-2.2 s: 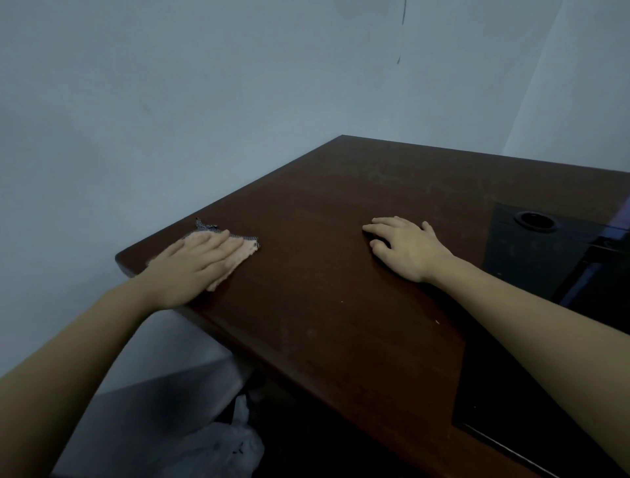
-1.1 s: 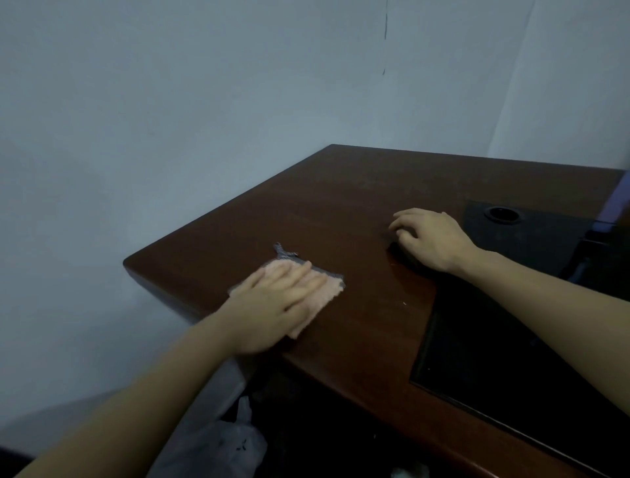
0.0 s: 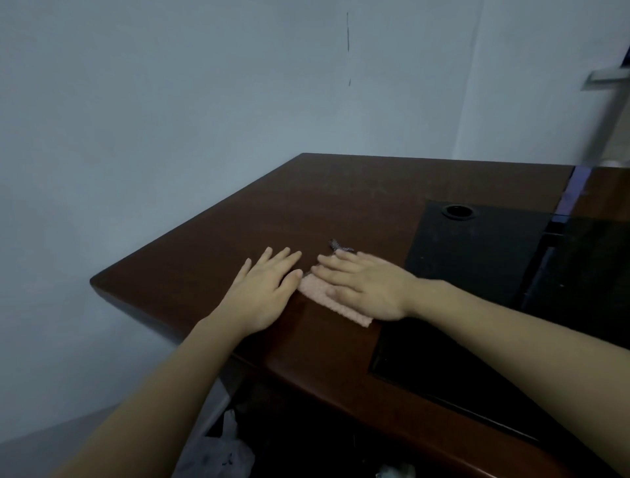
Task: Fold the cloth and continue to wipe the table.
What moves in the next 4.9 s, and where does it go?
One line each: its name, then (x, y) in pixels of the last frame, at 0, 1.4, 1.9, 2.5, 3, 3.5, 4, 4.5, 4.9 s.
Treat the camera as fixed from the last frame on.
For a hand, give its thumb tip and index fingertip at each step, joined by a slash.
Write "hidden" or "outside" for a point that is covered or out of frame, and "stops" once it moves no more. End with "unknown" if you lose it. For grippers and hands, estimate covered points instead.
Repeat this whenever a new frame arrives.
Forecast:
pale pink cloth with gray trim: (346, 287) (393, 375) (438, 308) (477, 284) (542, 414) (506, 402) (535, 310) (619, 403) (554, 279)
left hand: (298, 268)/(300, 248) (304, 270)/(309, 246) (373, 284)/(378, 256) (387, 293)/(390, 264) (385, 295)/(388, 267) (384, 296)/(388, 262) (391, 298)/(396, 270) (460, 302)/(456, 271) (474, 310)/(473, 283)
right hand: (327, 288)/(313, 264) (370, 384)/(341, 335) (415, 311)/(398, 277) (459, 284)/(441, 256) (519, 427)/(462, 363) (480, 411)/(433, 358) (512, 309)/(483, 276) (591, 411)/(529, 356) (533, 278)/(510, 253)

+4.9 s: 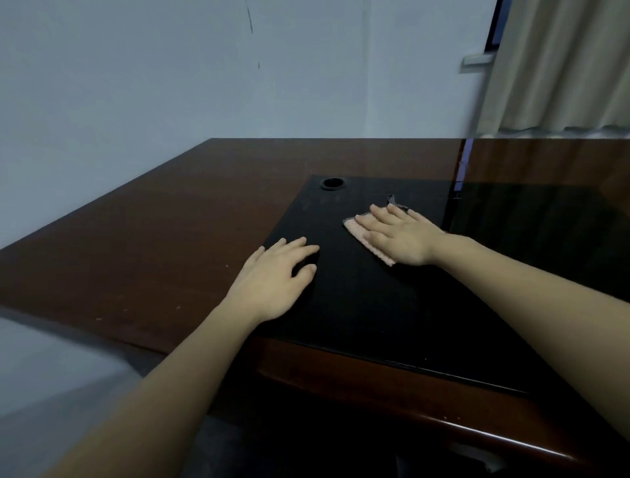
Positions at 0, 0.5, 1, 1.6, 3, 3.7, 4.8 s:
pale pink cloth with gray trim: (386, 231) (413, 330) (414, 318) (445, 241) (522, 352) (511, 306) (584, 279)
left hand: (312, 261)/(319, 240) (312, 263)/(319, 242) (312, 259)/(322, 239) (369, 261)/(374, 240) (369, 266)/(376, 243) (384, 281)/(392, 253) (467, 284)/(464, 252)
right hand: (368, 231)/(358, 213) (394, 342)/(356, 305) (387, 322)/(362, 285) (425, 240)/(412, 219) (504, 363)/(450, 315) (483, 303)/(458, 266) (556, 275)/(529, 244)

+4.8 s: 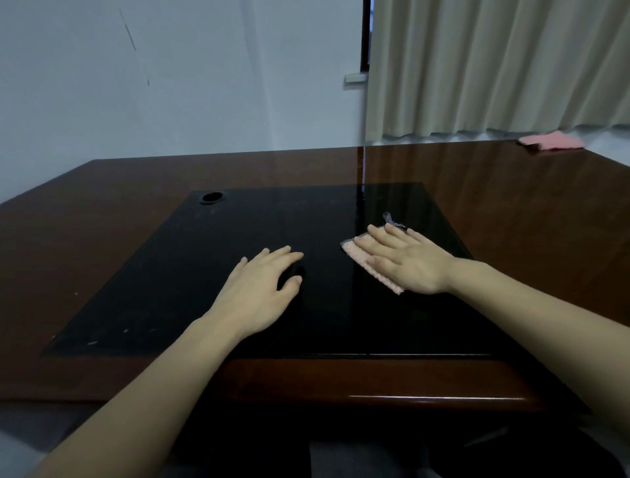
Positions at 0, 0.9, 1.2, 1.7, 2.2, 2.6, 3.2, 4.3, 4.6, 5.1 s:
pale pink cloth with gray trim: (390, 256) (409, 322) (457, 334) (468, 283) (463, 275) (526, 334) (474, 276) (477, 236) (519, 284) (501, 237)
left hand: (299, 274)/(301, 247) (329, 273)/(329, 247) (358, 279)/(357, 252) (388, 265)/(385, 243) (389, 266)/(388, 245) (387, 266)/(386, 243) (387, 266)/(386, 243) (430, 265)/(432, 242) stops
right hand: (369, 255)/(355, 233) (383, 332)/(354, 298) (438, 344)/(396, 307) (443, 284)/(420, 255) (437, 274)/(418, 247) (502, 339)/(453, 303) (453, 274)/(428, 248) (457, 233)/(441, 214) (499, 285)/(467, 256) (481, 234)/(466, 215)

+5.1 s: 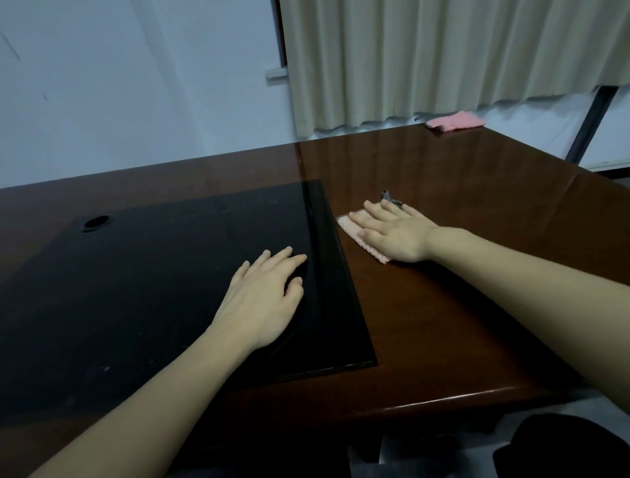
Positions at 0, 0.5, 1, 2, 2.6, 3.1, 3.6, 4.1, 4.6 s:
pale pink cloth with gray trim: (382, 230) (408, 294) (420, 300) (442, 320) (441, 274) (422, 218) (456, 290) (461, 223) (486, 287)
left hand: (296, 274)/(304, 248) (299, 276)/(307, 251) (335, 250)/(339, 223) (355, 254)/(351, 233) (366, 237)/(366, 218) (367, 237)/(366, 219) (367, 237)/(366, 219) (368, 238)/(367, 219) (398, 242)/(400, 222)
right hand: (359, 230)/(350, 211) (384, 298)/(359, 267) (397, 306)/(368, 271) (414, 326)/(381, 287) (421, 277)/(396, 247) (400, 216)/(390, 199) (433, 292)/(403, 260) (438, 219)/(428, 200) (463, 287)/(435, 254)

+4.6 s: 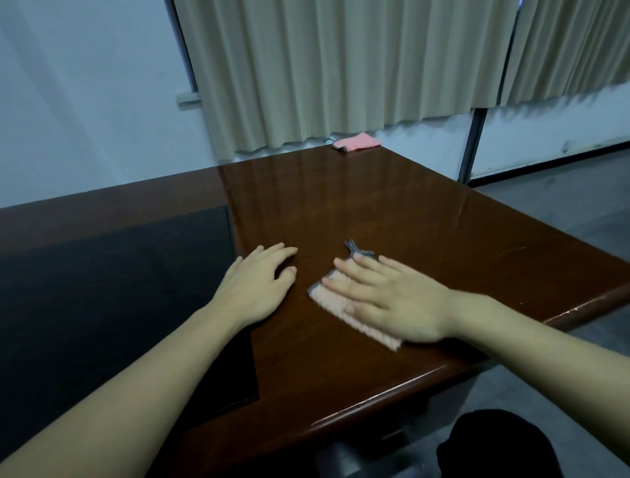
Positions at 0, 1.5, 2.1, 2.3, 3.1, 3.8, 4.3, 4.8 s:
pale pink cloth with gray trim: (366, 298) (401, 280) (373, 230) (391, 272) (418, 290) (445, 261) (462, 259) (451, 266)
left hand: (292, 264)/(297, 243) (327, 255)/(325, 234) (326, 254)/(326, 234) (327, 254)/(326, 235) (338, 252)/(335, 236) (374, 255)/(371, 236) stops
right hand: (346, 301)/(322, 272) (381, 286)/(357, 259) (353, 228)/(344, 211) (368, 274)/(349, 247) (392, 295)/(369, 263) (419, 257)/(404, 232) (438, 257)/(422, 229) (431, 269)/(401, 247)

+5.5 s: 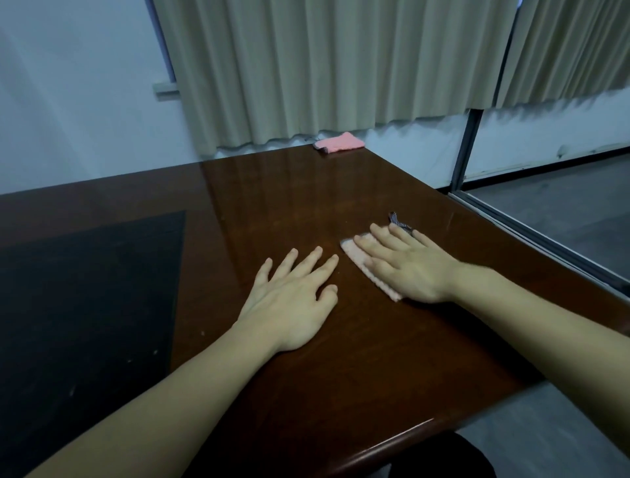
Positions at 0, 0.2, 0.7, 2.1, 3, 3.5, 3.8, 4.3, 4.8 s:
pale pink cloth with gray trim: (392, 259) (430, 311) (432, 270) (437, 259) (463, 234) (531, 284) (539, 307) (473, 283) (388, 207)
left hand: (334, 280)/(338, 251) (334, 280)/(337, 250) (335, 281)/(337, 253) (372, 263)/(368, 234) (372, 263)/(367, 236) (357, 260)/(355, 231) (335, 274)/(333, 244) (300, 276)/(301, 247) (282, 203)/(282, 188)
right hand: (367, 256)/(356, 231) (406, 311)/(378, 270) (405, 266)/(393, 238) (414, 259)/(397, 231) (443, 228)/(437, 209) (506, 276)/(491, 244) (509, 299)/(493, 262) (442, 278)/(429, 248) (368, 204)/(362, 188)

